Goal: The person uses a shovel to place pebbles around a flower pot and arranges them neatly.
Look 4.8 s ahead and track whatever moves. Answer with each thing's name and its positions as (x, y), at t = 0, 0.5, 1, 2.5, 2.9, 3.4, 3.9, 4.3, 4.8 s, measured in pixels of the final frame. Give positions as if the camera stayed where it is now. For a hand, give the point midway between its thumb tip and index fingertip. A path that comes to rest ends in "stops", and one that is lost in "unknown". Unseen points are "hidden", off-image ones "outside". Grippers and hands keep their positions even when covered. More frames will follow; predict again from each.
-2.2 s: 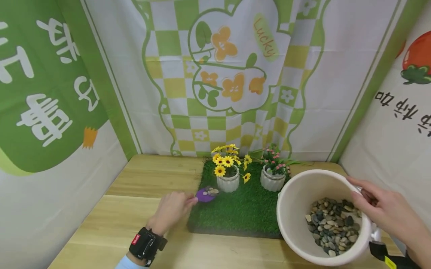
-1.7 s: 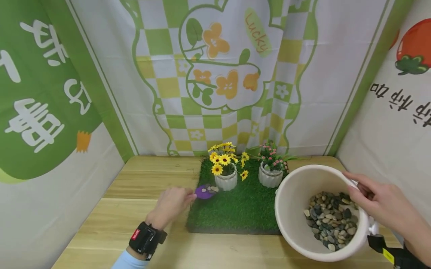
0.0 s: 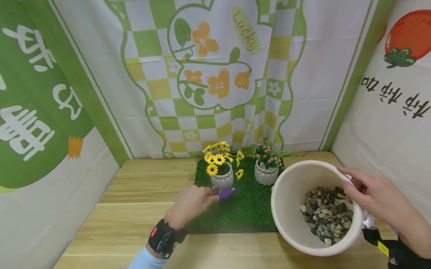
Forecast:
purple shovel with pink handle: (224, 194) (227, 192) (234, 195) (264, 206) (274, 213) (281, 218) (282, 223) (288, 228) (296, 230)
white bucket of pebbles: (317, 208) (317, 207) (317, 209) (314, 211) (314, 212) (313, 212) (311, 214) stops
left hand: (209, 199) (212, 197) (214, 203) (240, 210) (250, 213) (257, 217) (260, 218) (267, 222) (275, 226)
right hand: (329, 174) (329, 173) (327, 174) (323, 178) (323, 178) (321, 179) (320, 180) stops

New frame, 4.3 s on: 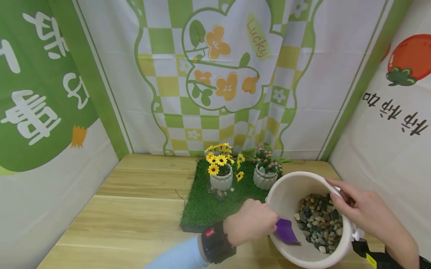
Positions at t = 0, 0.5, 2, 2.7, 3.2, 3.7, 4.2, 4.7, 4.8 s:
purple shovel with pink handle: (285, 231) (293, 233) (300, 235) (302, 233) (306, 225) (305, 223) (309, 219) (308, 218) (306, 216)
scoop of pebbles: hidden hidden hidden hidden (320, 222) (318, 221) (323, 215) (321, 214) (318, 213)
left hand: (264, 224) (272, 228) (279, 233) (282, 232) (284, 227) (285, 227) (287, 224) stops

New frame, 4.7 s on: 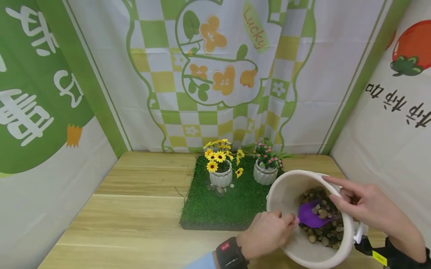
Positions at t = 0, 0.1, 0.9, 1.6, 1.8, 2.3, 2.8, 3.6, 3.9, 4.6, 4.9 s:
purple shovel with pink handle: (309, 215) (307, 214) (294, 210) (279, 205) (273, 204) (256, 203) (243, 199) (228, 194) (226, 195) (227, 190) (227, 191)
scoop of pebbles: (322, 211) (319, 210) (305, 206) (291, 199) (285, 198) (266, 197) (251, 194) (236, 189) stops
left hand: (287, 221) (285, 220) (272, 214) (256, 212) (250, 213) (235, 212) (224, 208) (213, 203) (211, 203) (213, 198) (214, 195)

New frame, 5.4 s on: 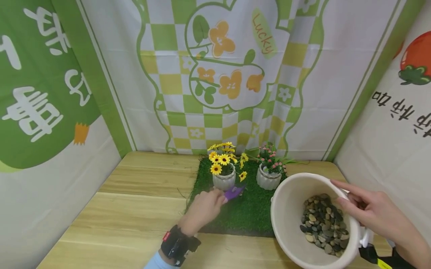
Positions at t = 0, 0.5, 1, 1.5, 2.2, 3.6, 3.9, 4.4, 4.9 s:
purple shovel with pink handle: (232, 194) (232, 200) (230, 195) (227, 190) (230, 188) (239, 192) (239, 195) (252, 196) (263, 202)
left hand: (218, 196) (213, 195) (207, 187) (201, 183) (210, 187) (220, 194) (221, 197) (230, 200) (239, 203)

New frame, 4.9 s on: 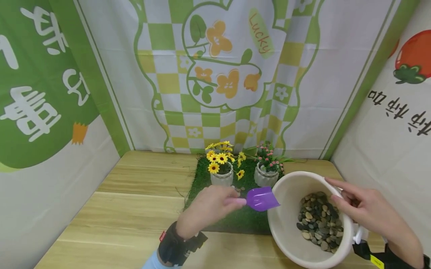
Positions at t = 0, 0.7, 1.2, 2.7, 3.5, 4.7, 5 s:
purple shovel with pink handle: (260, 200) (274, 215) (275, 219) (290, 228) (298, 231) (304, 230) (308, 227)
white bucket of pebbles: (310, 220) (311, 219) (310, 219) (313, 220) (315, 219) (318, 220) (319, 220)
left hand: (236, 201) (250, 213) (253, 217) (272, 223) (279, 227) (284, 231) (287, 228)
right hand: (319, 190) (320, 188) (318, 187) (322, 187) (325, 186) (329, 185) (330, 184)

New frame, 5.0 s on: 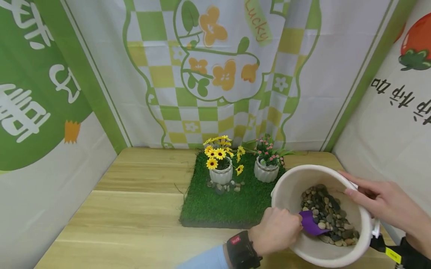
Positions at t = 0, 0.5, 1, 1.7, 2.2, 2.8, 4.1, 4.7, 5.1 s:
purple shovel with pink handle: (310, 223) (312, 221) (319, 222) (327, 216) (328, 217) (334, 211) (310, 210) (299, 201) (291, 195)
scoop of pebbles: (320, 221) (322, 220) (328, 220) (338, 213) (336, 213) (342, 207) (318, 206) (306, 196) (297, 192)
left hand: (288, 224) (292, 223) (298, 225) (306, 219) (305, 232) (310, 223) (289, 219) (280, 207) (271, 202)

